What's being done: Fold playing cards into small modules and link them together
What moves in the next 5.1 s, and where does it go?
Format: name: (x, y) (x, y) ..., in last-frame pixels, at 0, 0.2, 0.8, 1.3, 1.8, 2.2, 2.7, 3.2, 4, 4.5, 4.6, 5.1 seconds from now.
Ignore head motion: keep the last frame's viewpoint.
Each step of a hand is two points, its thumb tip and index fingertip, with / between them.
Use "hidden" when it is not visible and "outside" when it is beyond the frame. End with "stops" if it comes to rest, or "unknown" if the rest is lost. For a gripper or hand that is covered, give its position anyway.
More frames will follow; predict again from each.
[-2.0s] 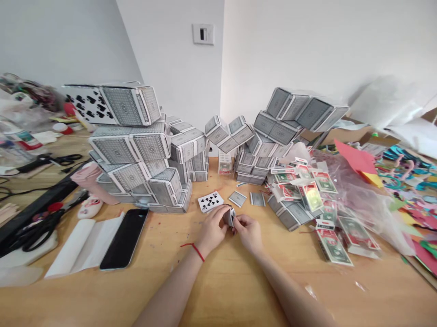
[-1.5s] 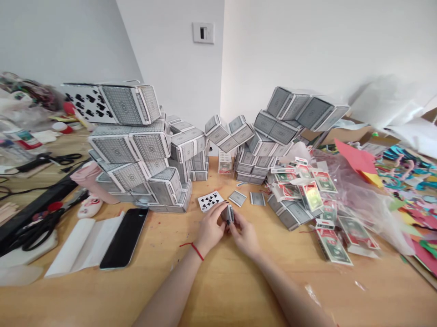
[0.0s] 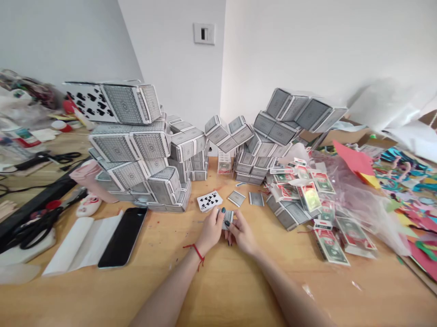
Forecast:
folded grey-backed card module: (227, 219) (229, 222) (228, 222) (230, 223) (236, 218) (236, 217) (232, 221) (230, 223) (228, 224) (243, 202) (247, 204) (246, 206)
left hand: (223, 213)/(224, 219) (227, 215)/(227, 219) (224, 211)/(225, 224) (228, 215)/(223, 229) (231, 221)/(225, 231) (230, 223)/(228, 233) (227, 219)/(225, 230) (225, 216)/(225, 228) (221, 214)/(221, 226) (214, 209)/(214, 207) (212, 210)/(214, 204) (207, 209)/(213, 204)
right hand: (228, 221)/(228, 220) (233, 215)/(230, 221) (233, 216)/(229, 220) (237, 217)/(235, 219) (243, 215)/(241, 218) (244, 213)/(239, 218) (237, 218)/(235, 220) (234, 220)/(233, 222) (236, 213)/(231, 225) (244, 207)/(244, 213) (247, 207)/(246, 206) (250, 205)/(249, 206)

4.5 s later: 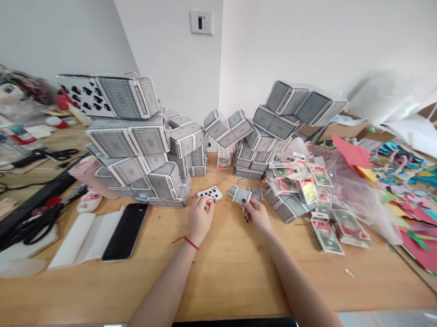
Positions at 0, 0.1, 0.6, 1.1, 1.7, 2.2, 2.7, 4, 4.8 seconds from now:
pair of black spade playing cards: (210, 193) (212, 194) (211, 194) (232, 206) (231, 203) (230, 207) (229, 208) (228, 211) (230, 212)
left hand: (214, 203)/(214, 201) (212, 204)/(214, 199) (208, 204)/(213, 198) (225, 214)/(233, 209) (220, 210)/(225, 203) (218, 207)/(217, 196) (223, 209)/(223, 202) (221, 209)/(222, 203) (225, 212)/(227, 206)
right hand: (244, 201)/(244, 207) (247, 200)/(246, 200) (249, 199)/(248, 200) (238, 208)/(235, 211) (236, 207)/(232, 206) (236, 207)/(232, 204) (237, 206)/(234, 211) (235, 209)/(234, 210) (237, 210)/(237, 212)

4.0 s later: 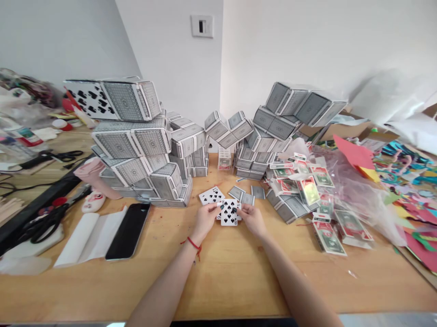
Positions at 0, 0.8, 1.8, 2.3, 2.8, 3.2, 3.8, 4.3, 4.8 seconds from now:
left hand: (222, 209)/(223, 204) (225, 212)/(228, 206) (221, 208)/(221, 214) (220, 207)/(221, 217) (225, 210)/(224, 219) (223, 208)/(224, 206) (224, 209)/(224, 209) (222, 209)/(220, 211) (226, 213)/(226, 216)

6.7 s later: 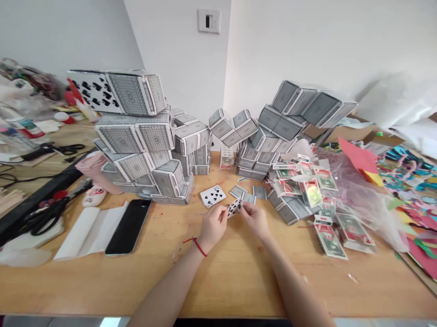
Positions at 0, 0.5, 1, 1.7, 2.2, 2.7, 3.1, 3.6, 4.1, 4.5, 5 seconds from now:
pair of black spade playing cards: (234, 208) (234, 207) (237, 209) (231, 205) (233, 211) (231, 213) (231, 215) stops
left hand: (227, 212)/(228, 215) (229, 213)/(229, 216) (233, 216)/(233, 220) (225, 210)/(224, 210) (227, 210)/(225, 212) (225, 210)/(226, 205) (225, 209)/(226, 204) (222, 211)/(225, 212) (225, 209)/(227, 205) (226, 208)/(226, 204) (228, 211)/(228, 209)

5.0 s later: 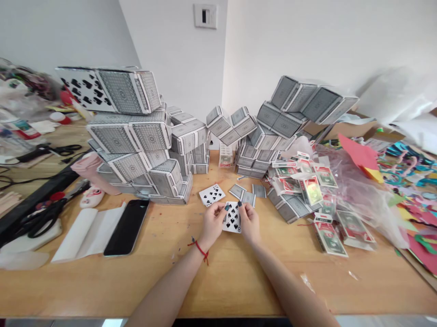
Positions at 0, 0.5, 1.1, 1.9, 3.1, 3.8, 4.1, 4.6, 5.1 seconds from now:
pair of black spade playing cards: (231, 217) (227, 217) (226, 219) (225, 217) (227, 228) (227, 208) (225, 212) (222, 214) (224, 209)
left hand: (227, 210)/(227, 209) (222, 208)/(224, 204) (220, 209)/(224, 210) (224, 207)/(224, 209) (228, 213)/(225, 223) (225, 208)/(223, 206) (220, 208)/(220, 211) (214, 201)/(216, 196) (219, 206)/(222, 200)
right hand: (240, 205)/(239, 212) (234, 209)/(229, 206) (237, 209)/(230, 208) (231, 211)/(225, 213) (230, 219)/(232, 223) (235, 206)/(236, 208) (233, 208)/(230, 206) (228, 213)/(227, 210) (232, 208)/(231, 205)

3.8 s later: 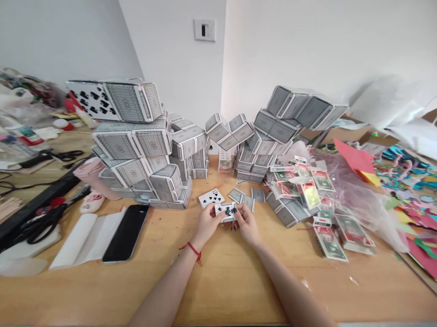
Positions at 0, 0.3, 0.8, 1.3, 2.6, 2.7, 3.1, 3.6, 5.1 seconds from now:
pair of black spade playing cards: (226, 213) (224, 216) (221, 218) (224, 213) (225, 220) (224, 220) (224, 221) (226, 222) (228, 211)
left hand: (224, 212)/(223, 211) (219, 213)/(220, 215) (213, 206)/(216, 200) (218, 210)/(221, 204) (224, 213)/(226, 209) (227, 215)/(228, 212) (224, 215)/(227, 214) (225, 213)/(223, 225) (225, 216)/(225, 201)
right hand: (234, 210)/(235, 213) (232, 212)/(229, 210) (227, 218)/(226, 214) (231, 212)/(230, 209) (230, 215)/(226, 218) (230, 215)/(225, 216) (227, 217)/(225, 218) (228, 218)/(227, 221) (231, 215)/(231, 213)

